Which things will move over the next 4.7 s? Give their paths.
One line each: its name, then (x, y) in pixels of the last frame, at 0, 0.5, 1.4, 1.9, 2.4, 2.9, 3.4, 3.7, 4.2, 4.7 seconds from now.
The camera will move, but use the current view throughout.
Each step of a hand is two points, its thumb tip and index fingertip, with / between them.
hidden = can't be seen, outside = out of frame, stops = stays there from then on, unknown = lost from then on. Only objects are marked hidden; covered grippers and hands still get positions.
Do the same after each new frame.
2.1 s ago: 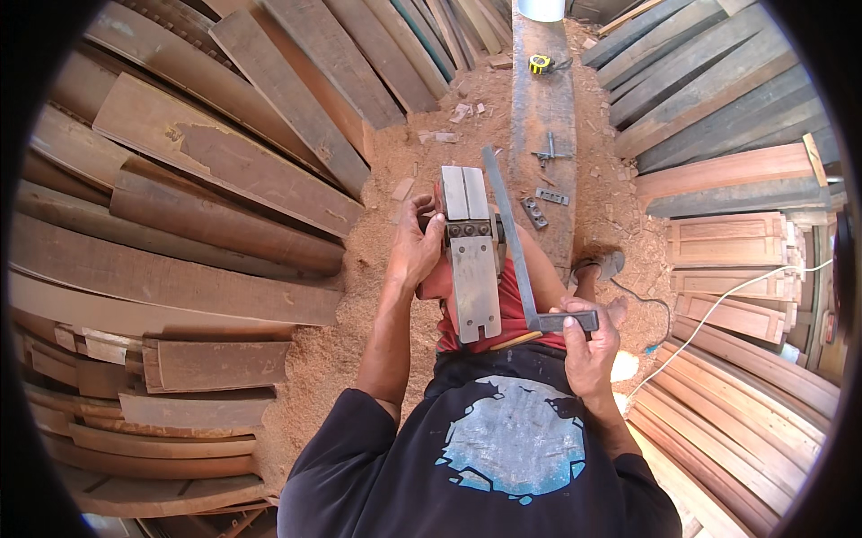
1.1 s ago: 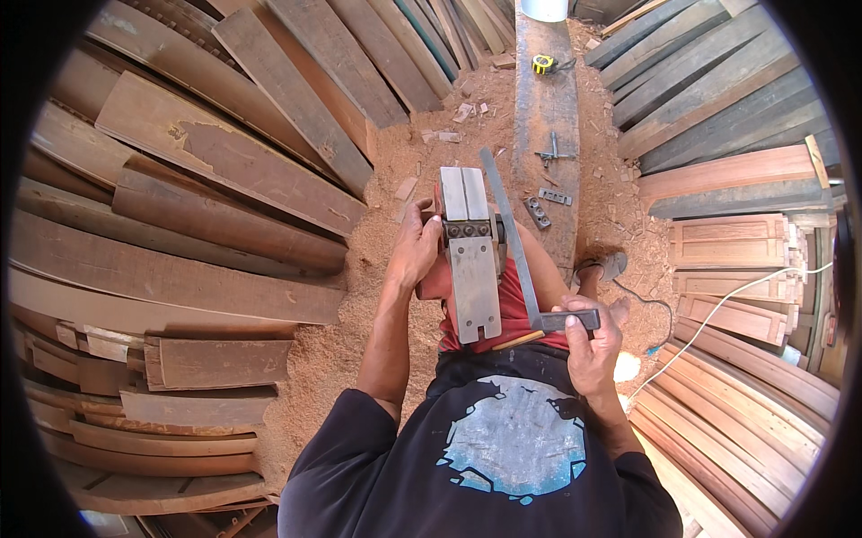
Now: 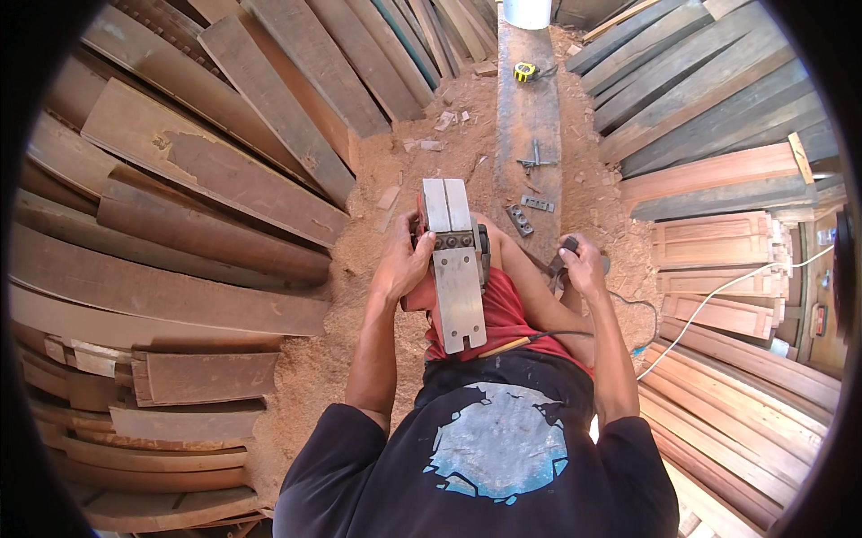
metal try square with black handle: (560, 260) (554, 261) (541, 265) (541, 265) (541, 265) (542, 265) (542, 264) (543, 261) (513, 263) (494, 285)
left hand: (427, 236)/(414, 216) (419, 232)/(419, 217) (427, 228)/(422, 214) (431, 226)/(423, 213) (440, 233)/(423, 213) (439, 240)/(422, 216) (431, 238)/(419, 214) (414, 239)/(413, 214) (413, 250)/(422, 229) (422, 247)/(430, 231)
right hand: (559, 251)/(561, 240) (533, 243)/(542, 228) (448, 243)/(454, 237) (463, 234)/(468, 231) (476, 240)/(481, 235) (534, 226)/(547, 213) (552, 250)/(563, 238) (549, 243)/(550, 234) (568, 287)/(567, 273) (537, 342)/(544, 326)

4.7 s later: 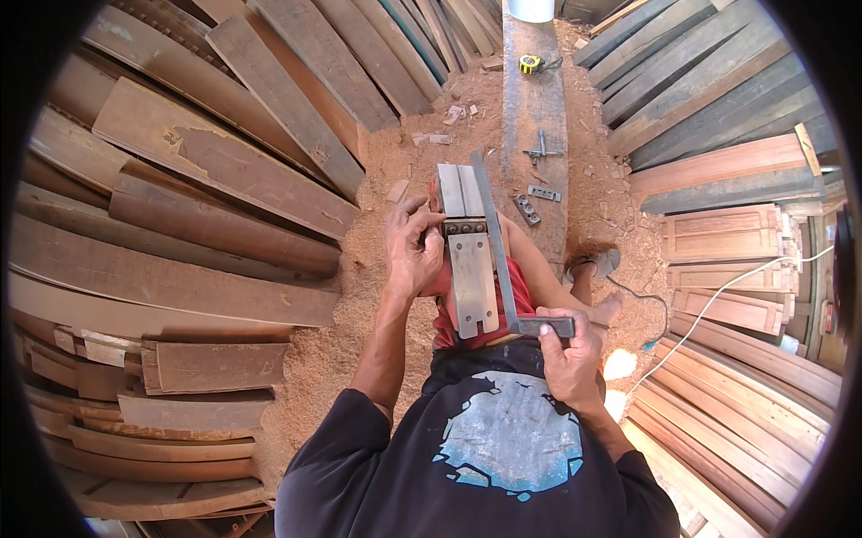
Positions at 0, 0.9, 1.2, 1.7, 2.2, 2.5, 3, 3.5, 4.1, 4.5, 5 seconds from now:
metal try square with black handle: (502, 272) (494, 271) (494, 271) (481, 270) (461, 274) (462, 273) (462, 274) (460, 271) (529, 232) (526, 225) (510, 194)
left hand: (431, 233)/(439, 217) (433, 235)/(447, 230) (433, 235)/(446, 225) (436, 229)/(444, 219) (437, 231)/(448, 221) (437, 231)/(451, 224) (435, 228)/(449, 216) (434, 228)/(452, 220) (443, 226)/(431, 203) stops
right hand: (545, 329)/(552, 313) (530, 332)/(535, 319) (531, 330)/(537, 316) (526, 333)/(532, 318) (513, 343)/(519, 328) (511, 344)/(518, 327) (507, 348)/(516, 331) (509, 344)/(516, 327) (571, 243)/(573, 233) (567, 241)/(582, 227) (547, 165)/(544, 158)

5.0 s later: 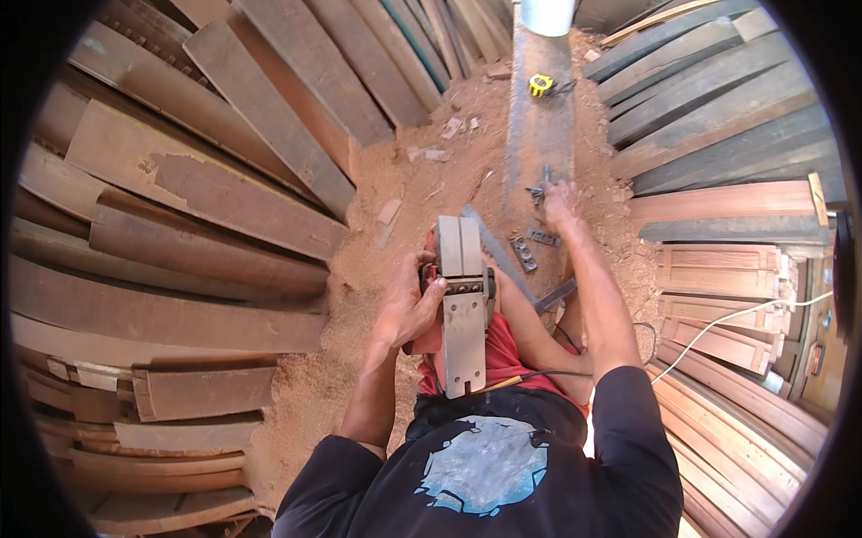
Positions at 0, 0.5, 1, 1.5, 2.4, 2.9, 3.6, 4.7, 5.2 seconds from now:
metal T-handle socket wrench: (547, 183) (562, 176) (557, 260) (495, 293) (489, 290) (489, 290) (492, 288) (494, 291) (506, 288)
right hand: (548, 199)/(545, 189) (563, 185)/(563, 175) (558, 269)/(557, 268) (502, 303)/(500, 274) (496, 297)/(494, 274) (496, 296)/(493, 273) (498, 296)/(496, 270) (500, 298)/(500, 288) (517, 288)/(511, 276)

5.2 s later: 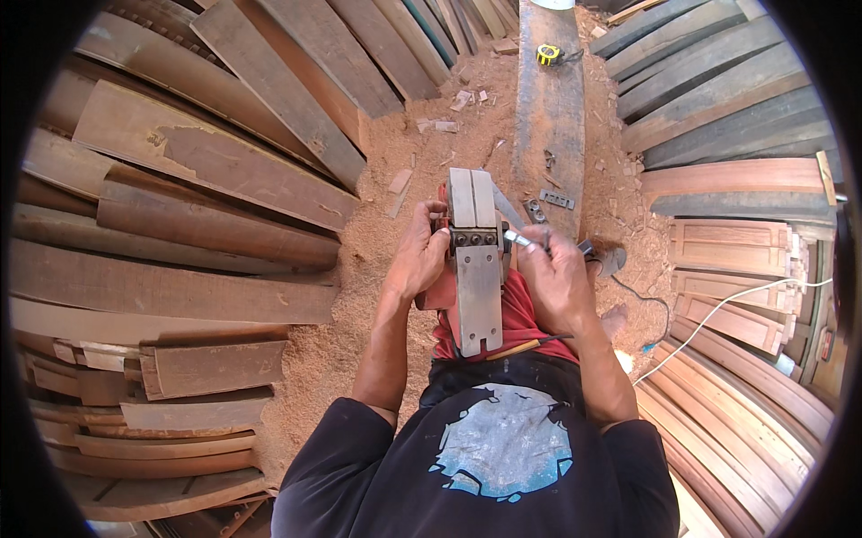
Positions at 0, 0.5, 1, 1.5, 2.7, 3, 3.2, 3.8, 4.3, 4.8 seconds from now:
red electric planer: (474, 261) (471, 260) (447, 266) (467, 329) (444, 305) (448, 301) (451, 297) (455, 295) stops
metal try square with black handle: (515, 219) (515, 219) (515, 219) (537, 272) (559, 352) (520, 492) (475, 512) (411, 449) (409, 444) (415, 458)
metal T-handle socket wrench: (523, 242) (573, 226) (554, 239) stops
left hand: (444, 233)/(439, 211) (448, 233)/(433, 209) (427, 243)/(416, 223) (444, 317)/(422, 284) (418, 297)/(417, 267) (424, 282)/(420, 270) (427, 273)/(423, 267) (428, 270)/(431, 260) stops
right hand: (534, 246)/(527, 233) (570, 247)/(568, 243) (564, 239)/(572, 225) (561, 262)/(569, 258) (544, 320)/(555, 319) (550, 374)/(538, 371) (489, 422)/(481, 417) (418, 447)/(415, 444) (413, 444)/(410, 447) (426, 443)/(419, 444)

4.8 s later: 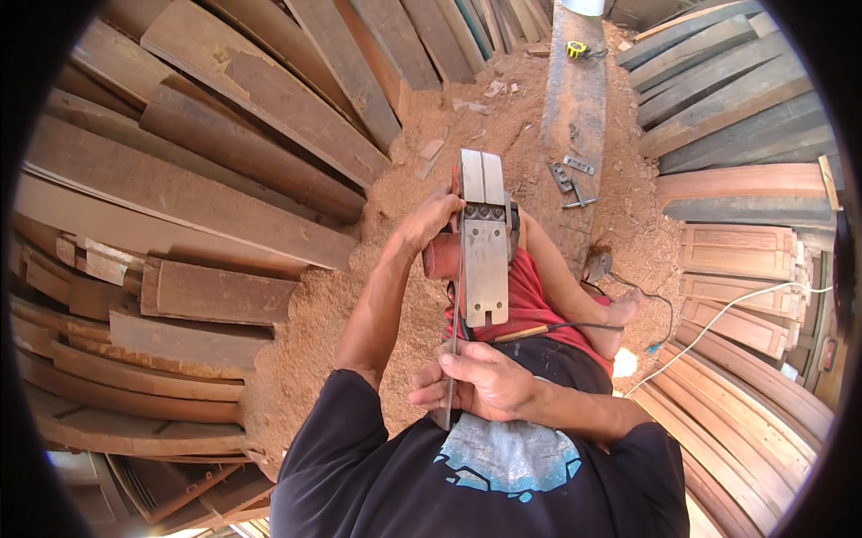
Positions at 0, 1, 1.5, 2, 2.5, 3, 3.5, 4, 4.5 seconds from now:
red electric planer: (482, 235) (484, 245) (479, 243) (476, 241) (476, 218) (479, 217) stops
metal try square with black handle: (457, 307) (626, 306) (656, 272) (649, 225) (679, 177) (649, 192) (559, 222) (517, 220) (513, 224)
left hand: (459, 202)/(461, 201) (473, 218)/(460, 198) (445, 211)/(436, 186) (440, 242)/(436, 219) (441, 220)/(421, 191) (444, 222)/(440, 176) (454, 221)/(450, 185) (459, 220)/(452, 185) (459, 216)/(454, 185)
right hand: (448, 356)/(439, 359) (596, 327)/(593, 316) (634, 333)/(641, 312) (646, 300)/(646, 283) (656, 254)/(672, 243) (648, 246)/(665, 235) (639, 228)/(640, 221) (586, 241)/(588, 235) (564, 270)/(570, 260)

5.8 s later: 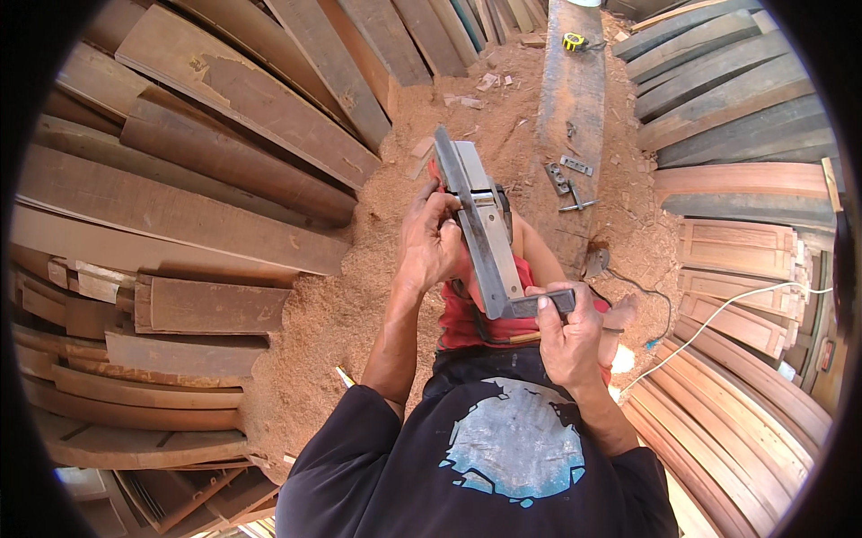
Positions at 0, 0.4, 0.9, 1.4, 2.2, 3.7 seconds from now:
metal try square with black handle: (481, 252) (482, 252) (478, 252) (475, 250) (471, 250) (509, 246)
left hand: (444, 225)/(454, 205) (442, 220)/(449, 196) (445, 218)/(452, 201) (438, 209)/(443, 191) (429, 204)/(433, 194) (431, 210)/(441, 196)
right hand: (544, 299)/(550, 290) (549, 302)/(554, 292) (544, 306)/(548, 296) (542, 299)/(547, 287) (536, 299)/(541, 288) (565, 284)/(570, 275)

